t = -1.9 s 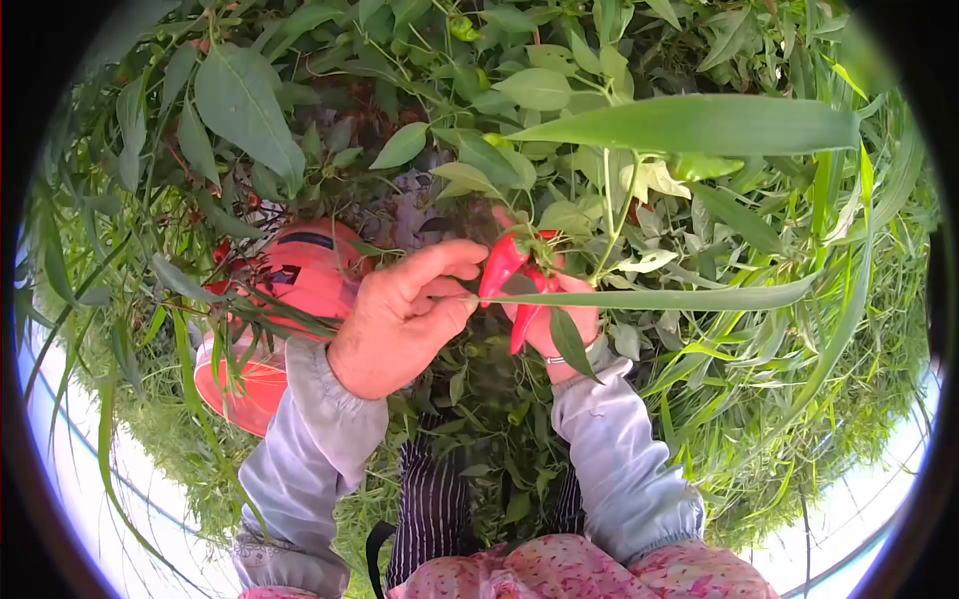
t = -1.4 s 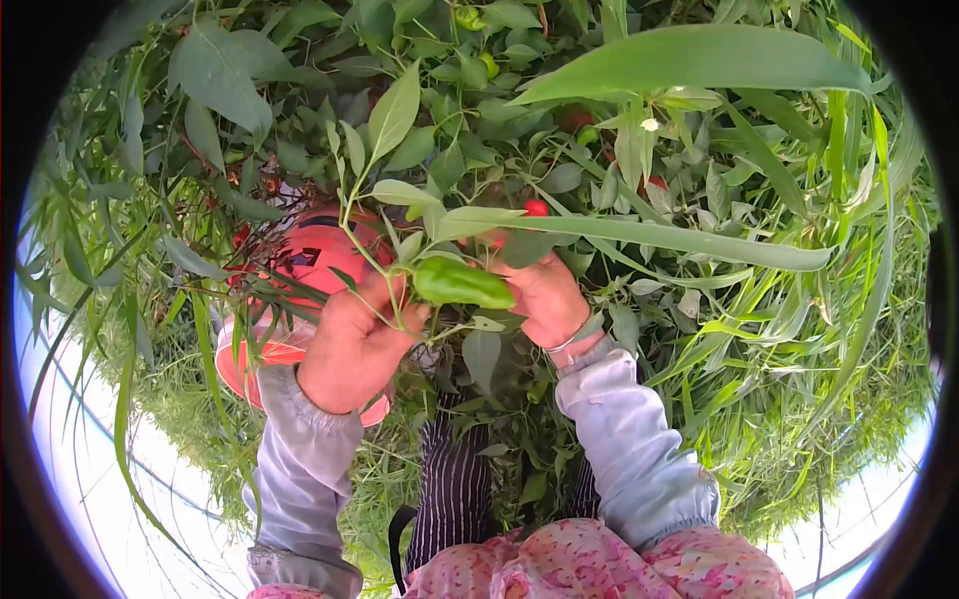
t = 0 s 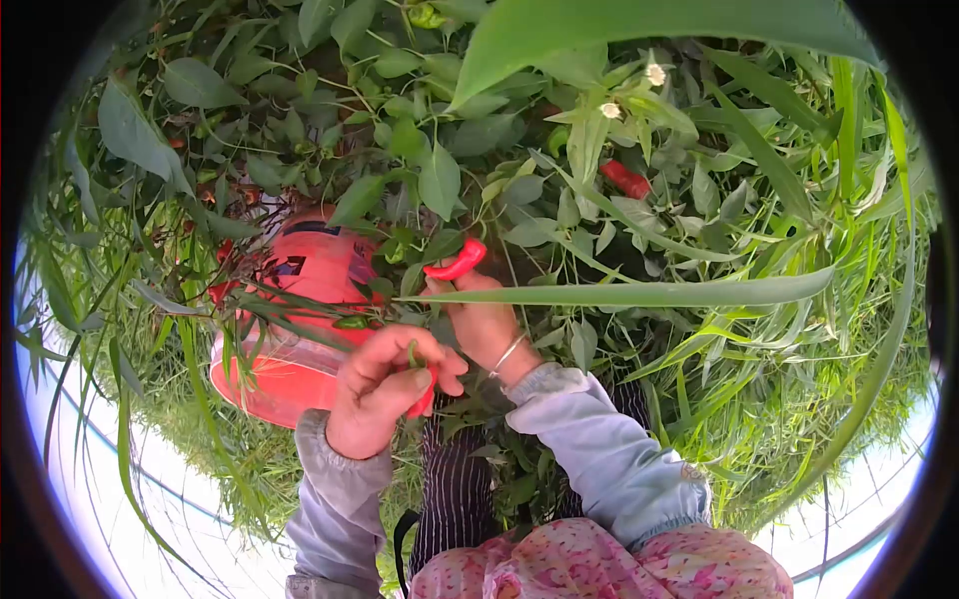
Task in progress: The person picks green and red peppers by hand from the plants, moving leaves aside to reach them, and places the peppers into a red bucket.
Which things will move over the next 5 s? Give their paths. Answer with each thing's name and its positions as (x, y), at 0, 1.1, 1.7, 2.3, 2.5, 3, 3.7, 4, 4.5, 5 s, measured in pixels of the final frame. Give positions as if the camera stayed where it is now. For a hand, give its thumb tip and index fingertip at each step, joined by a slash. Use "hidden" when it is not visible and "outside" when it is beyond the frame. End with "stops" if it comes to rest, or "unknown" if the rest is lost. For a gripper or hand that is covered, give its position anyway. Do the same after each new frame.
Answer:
red pepper: (421, 398) (366, 358) hidden hidden hidden hidden hidden hidden hidden hidden
red pepper: (458, 262) (402, 336) (439, 351) (309, 419) hidden hidden hidden hidden hidden hidden
red pepper: (625, 180) (625, 180) (625, 180) (625, 180) (625, 180) hidden hidden hidden (395, 352) hidden
left hand: (427, 369)/(440, 350) (408, 349)/(402, 338) (437, 358)/(426, 344) (318, 426)/(304, 415) (307, 404)/(291, 390) (625, 225)/(625, 194) (381, 248)/(393, 235) (418, 282)/(440, 262) (385, 365)/(399, 325) (498, 236)/(507, 197)
right hand: (436, 290)/(434, 284) (447, 259)/(424, 260) (427, 289)/(423, 273) (437, 298)/(449, 266) (427, 327)/(447, 272) (453, 371)/(435, 355) (483, 353)/(465, 352) (465, 342)/(455, 299) (442, 362)/(446, 344) (434, 378)/(436, 367)

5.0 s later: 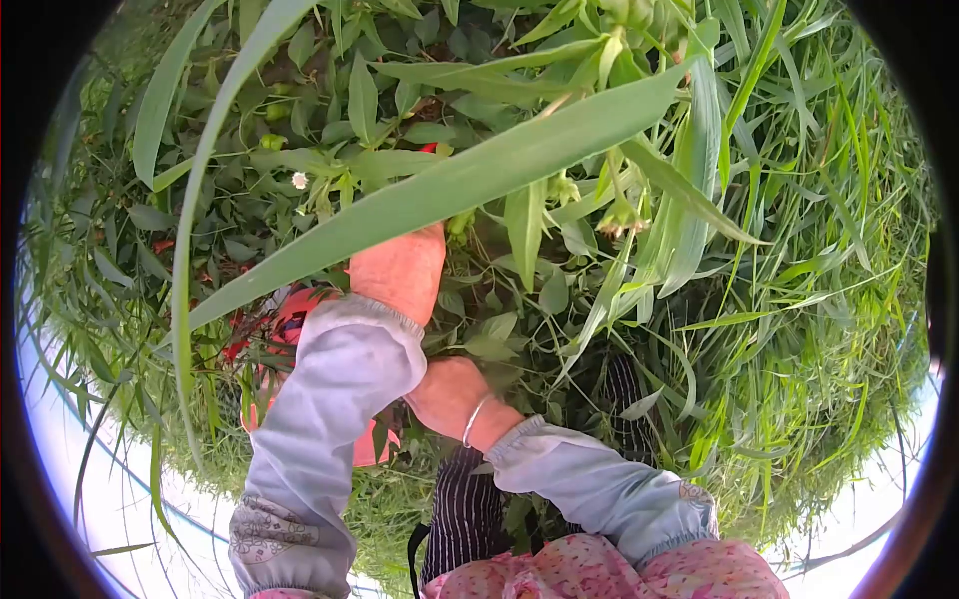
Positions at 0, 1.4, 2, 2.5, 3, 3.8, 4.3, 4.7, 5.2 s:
handful of green peppers: hidden hidden hidden hidden hidden (513, 295) (601, 266) hidden hidden
left hand: (426, 252)/(422, 214) (470, 282)/(470, 271) (355, 269)/(352, 260) (345, 237)/(341, 228) (347, 231)/(343, 223) (384, 248)/(387, 236) (551, 231)/(552, 216) (477, 301)/(483, 291) (434, 310)/(441, 304)
right hand: (408, 395)/(412, 385) (412, 395)/(409, 387) (536, 225)/(519, 206) (561, 181)/(531, 161) (395, 195)/(390, 160) (534, 274)/(525, 265) (620, 243)/(605, 237) (625, 251)/(609, 249) (518, 339)/(504, 328)

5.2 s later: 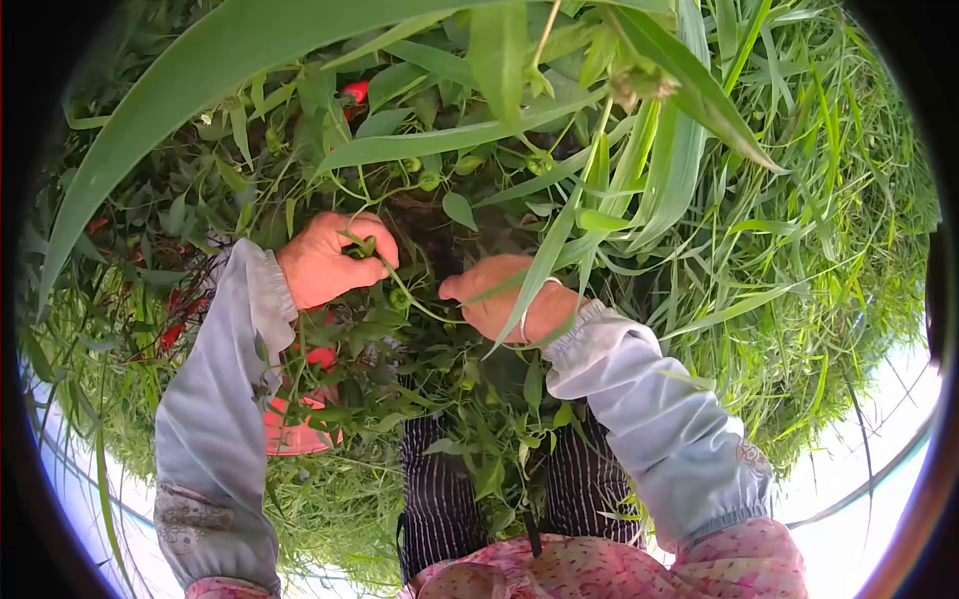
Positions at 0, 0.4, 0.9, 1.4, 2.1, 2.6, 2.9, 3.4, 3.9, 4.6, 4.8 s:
handful of green peppers: hidden hidden hidden hidden hidden hidden hidden (524, 334) (523, 290) (497, 301) (488, 304)
left hand: (379, 275)/(388, 268) (372, 271)/(384, 260) (387, 260)/(387, 251) (409, 247)/(403, 234) (393, 279)/(389, 268) (372, 288)/(368, 272) (391, 280)/(403, 255) (404, 277)/(422, 259) (334, 293)/(346, 277) (357, 275)/(360, 256) (365, 274)/(370, 255)
right hand: (469, 306)/(454, 295) (396, 337)/(383, 295) (380, 324)/(367, 283) (391, 298)/(390, 256) (489, 178)/(490, 166) (550, 142)/(550, 122) (530, 232)/(537, 213) (497, 289)/(478, 279) (536, 269)/(515, 275) (481, 181)/(481, 157) (449, 167)/(466, 141)

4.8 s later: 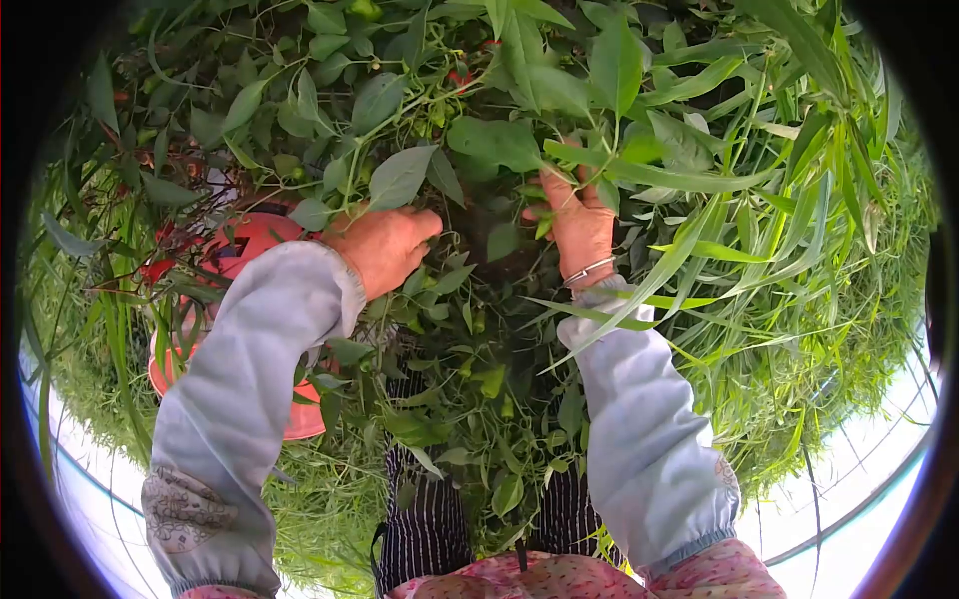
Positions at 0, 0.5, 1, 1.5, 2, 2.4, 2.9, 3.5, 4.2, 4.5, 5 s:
handful of green peppers: (583, 310) (571, 315) (559, 238) (549, 186) (456, 209) (477, 209) (502, 208) (559, 333) (241, 442) hidden hidden
slender red pepper: hidden hidden hidden hidden hidden hidden (484, 185) (521, 323) hidden hidden hidden
left hand: (421, 252)/(430, 233) (415, 253)/(420, 235) (355, 193)/(359, 175) (379, 204)/(383, 185) (396, 204)/(401, 185) (405, 216)/(413, 194) (403, 218)/(409, 196) (471, 256)/(489, 227) (196, 415)/(197, 401) (275, 414)/(270, 389) (553, 273)/(545, 253)
right hand: (546, 167)/(558, 147) (588, 286)/(550, 293) (519, 153)/(530, 139) (550, 155)/(536, 158) (446, 192)/(448, 178) (505, 121)/(491, 120) (504, 174)/(485, 170) (560, 298)/(535, 288) (230, 462)/(227, 402) (299, 452)/(292, 419) (388, 507)/(361, 481)

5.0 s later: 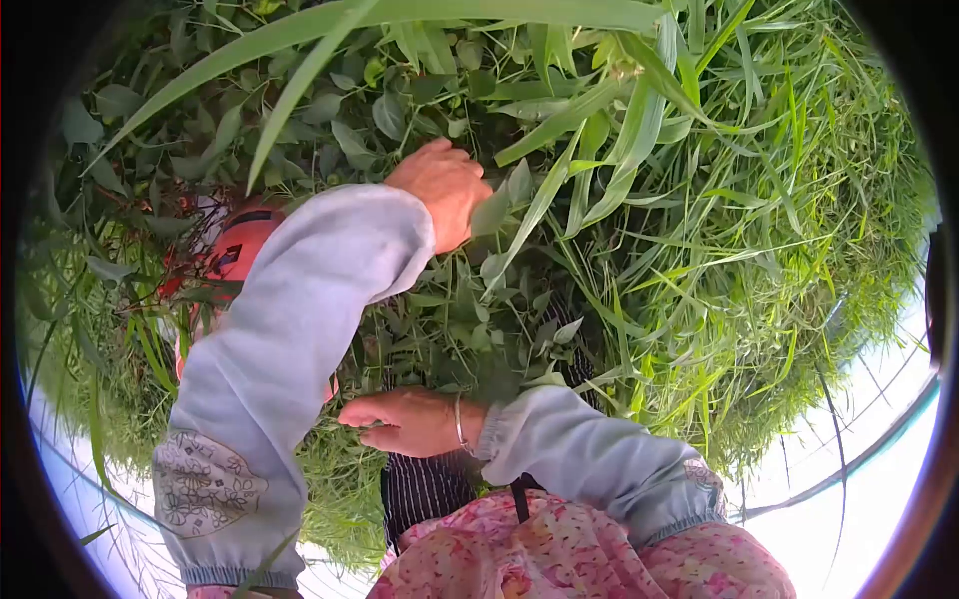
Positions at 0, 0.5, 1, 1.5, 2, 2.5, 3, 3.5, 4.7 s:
small green pepper: hidden hidden hidden hidden hidden (416, 308) (437, 363) (500, 325) hidden
left hand: (475, 218)/(467, 203) (373, 327)/(378, 313) (379, 314)/(389, 303) (368, 311)/(381, 297) (363, 289)/(375, 270) (361, 291)/(388, 272) (398, 278)/(383, 273) (385, 279)/(361, 272) (614, 236)/(655, 206)
right hand: (369, 436)/(348, 418) (493, 370)/(485, 364) (457, 350)/(460, 345) (465, 340)/(458, 333) (390, 297)/(396, 285) (405, 292)/(406, 299) (425, 341)/(416, 347) (486, 295)/(475, 295) (492, 315)/(486, 298)

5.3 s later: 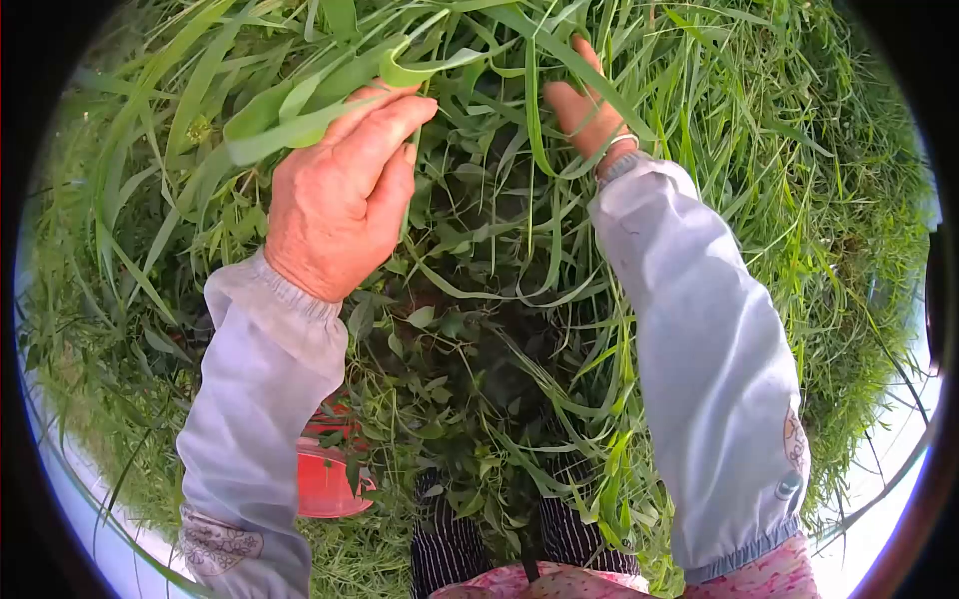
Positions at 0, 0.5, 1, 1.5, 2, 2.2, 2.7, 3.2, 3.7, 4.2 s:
left hand: (396, 152)/(428, 105) (537, 262)/(539, 227) (421, 155)/(419, 114) (466, 259)/(448, 259) (431, 279)/(436, 266) (373, 172)/(360, 150) (428, 277)/(439, 247) (357, 342)/(360, 330) (314, 358)/(322, 344) (306, 357)/(315, 342)
right hand: (550, 77)/(569, 36) (698, 177)/(707, 154) (719, 186)/(722, 161) (661, 181)/(651, 127) (524, 242)/(515, 213) (540, 255)/(529, 229) (542, 296)/(527, 272) (529, 271)/(511, 246) (433, 303)/(416, 280) (486, 318)/(474, 299)

